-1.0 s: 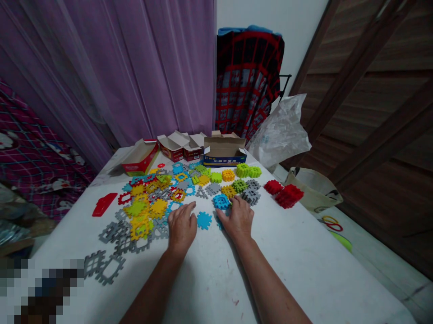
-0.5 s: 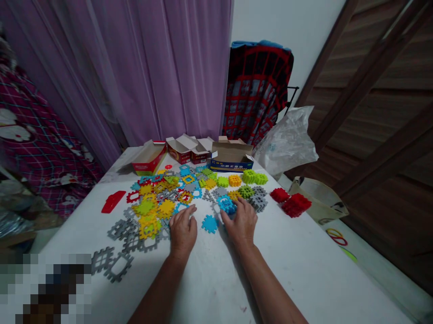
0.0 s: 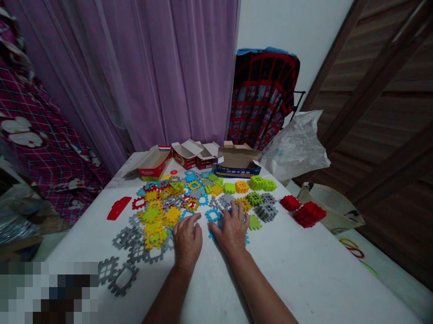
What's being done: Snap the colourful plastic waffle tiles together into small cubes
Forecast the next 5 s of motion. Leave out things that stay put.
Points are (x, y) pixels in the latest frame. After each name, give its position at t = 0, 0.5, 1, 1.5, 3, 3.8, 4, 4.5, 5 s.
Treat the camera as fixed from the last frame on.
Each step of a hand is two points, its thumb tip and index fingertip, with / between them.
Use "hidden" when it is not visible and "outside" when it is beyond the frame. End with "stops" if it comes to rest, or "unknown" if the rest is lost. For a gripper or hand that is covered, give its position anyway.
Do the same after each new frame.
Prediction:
blue open-frame waffle tile: hidden (235, 213) (235, 213) (235, 213) (235, 213) (234, 212) (220, 213) (213, 214) (214, 213)
left hand: (195, 224)/(201, 215) (228, 256)/(226, 236) (217, 247)/(221, 239) (193, 231)/(200, 224) stops
right hand: (214, 219)/(222, 211) (233, 218)/(242, 211) (237, 218)/(244, 211) (214, 219)/(220, 213) (245, 214)/(249, 211) (235, 219)/(242, 212) (221, 220)/(228, 211) (213, 219)/(221, 213) (218, 218)/(223, 209)

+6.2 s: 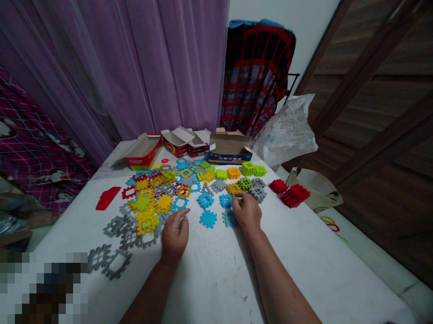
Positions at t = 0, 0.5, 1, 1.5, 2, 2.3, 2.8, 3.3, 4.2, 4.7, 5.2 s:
blue open-frame waffle tile: (226, 200) (227, 200) (226, 196) (214, 197) (205, 199) (205, 199) (205, 199) (205, 199) hidden hidden hidden
blue open-frame waffle tile: hidden hidden hidden hidden hidden hidden hidden (226, 200) (206, 198) stops
right hand: (235, 197)/(235, 196) (226, 205)/(231, 199) (224, 203)/(229, 195) (214, 203)/(218, 195) (206, 204)/(210, 196) (206, 205)/(209, 196) (211, 201)/(214, 194) (226, 204)/(231, 202) (206, 205)/(210, 195) (205, 205)/(209, 196) (232, 200)/(230, 200)

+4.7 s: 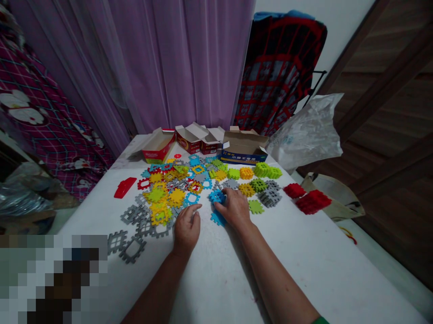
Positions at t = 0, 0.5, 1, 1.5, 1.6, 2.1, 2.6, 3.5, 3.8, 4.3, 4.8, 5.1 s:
solid blue waffle tile: (218, 217) (218, 217) (218, 217) (218, 217) (218, 217) (235, 208) (235, 199) stops
light blue four-hole waffle tile: (240, 219) (240, 219) (240, 219) (238, 223) (234, 222) (238, 225) (238, 225) (224, 224) (220, 222) (226, 219) (231, 213) (226, 216)
left hand: (195, 213)/(201, 206) (196, 213)/(203, 207) (220, 230)/(223, 217) (211, 226)/(211, 213) (210, 226)/(212, 215) (205, 225)/(211, 214) (206, 229)/(216, 229) (211, 223)/(213, 214) (211, 222)/(214, 218) (217, 222)/(221, 220) (203, 237)/(210, 236) (175, 223)/(182, 220)
right hand: (217, 203)/(221, 193) (245, 200)/(242, 199) (244, 226)/(241, 214) (233, 225)/(236, 219) (228, 225)/(229, 217) (237, 213)/(240, 205) (237, 201)/(241, 201) (231, 232)/(227, 221) (228, 229)/(223, 218) (226, 226)/(229, 219) (232, 221)/(235, 215) (227, 219)/(223, 218)

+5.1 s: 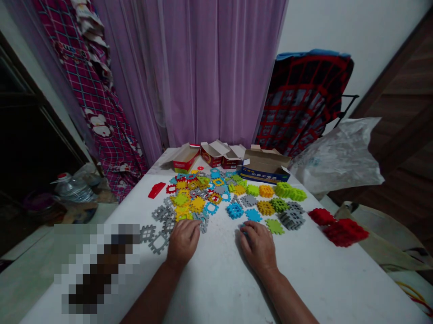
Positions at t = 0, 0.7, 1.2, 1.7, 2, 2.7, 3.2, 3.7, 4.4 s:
blue open-frame waffle tile: (211, 208) (215, 213) (220, 228) (219, 228) (221, 228) (218, 225) (220, 226) (236, 206) (235, 208)
right hand: (244, 232)/(240, 230) (216, 220)/(218, 219) (232, 230)/(229, 227) (223, 237)/(225, 230) (229, 232)/(229, 226) (215, 230)/(224, 226) (222, 235)/(226, 225) (238, 213)/(245, 206) (237, 215)/(243, 208)

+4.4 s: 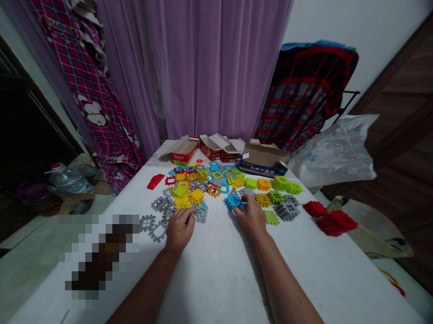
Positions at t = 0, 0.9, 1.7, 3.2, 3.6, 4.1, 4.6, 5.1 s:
grey four-hole waffle tile: (148, 223) (148, 223) (148, 223) (182, 204) (184, 209) (189, 209) (210, 209) (208, 214)
left hand: (192, 213)/(197, 212) (191, 213)/(197, 212) (195, 218)/(201, 216) (185, 201)/(184, 193) (188, 215)/(186, 208) (190, 212)/(193, 209) (204, 214)/(204, 205) (205, 210)/(202, 211)
right hand: (235, 206)/(241, 199) (240, 205)/(241, 201) (248, 197)/(245, 196) (243, 202)/(240, 202) (226, 215)/(222, 215) (219, 218)/(215, 213) (216, 209)/(220, 213) (210, 218)/(213, 218)

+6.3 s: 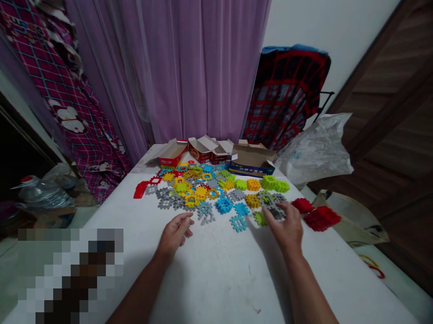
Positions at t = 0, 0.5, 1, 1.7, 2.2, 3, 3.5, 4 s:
left hand: (191, 218)/(193, 216) (194, 220)/(193, 217) (188, 215)/(187, 214) (186, 215)/(185, 213) (182, 213)/(181, 212) (178, 209)/(176, 203) (167, 200)/(168, 195) (180, 192)/(181, 196)
right hand: (264, 207)/(273, 205) (279, 209)/(289, 210) (278, 210)/(287, 209) (279, 209)/(287, 209) (281, 210)/(289, 208) (218, 202)/(215, 203) (224, 202)/(221, 202) (220, 205)/(217, 198)

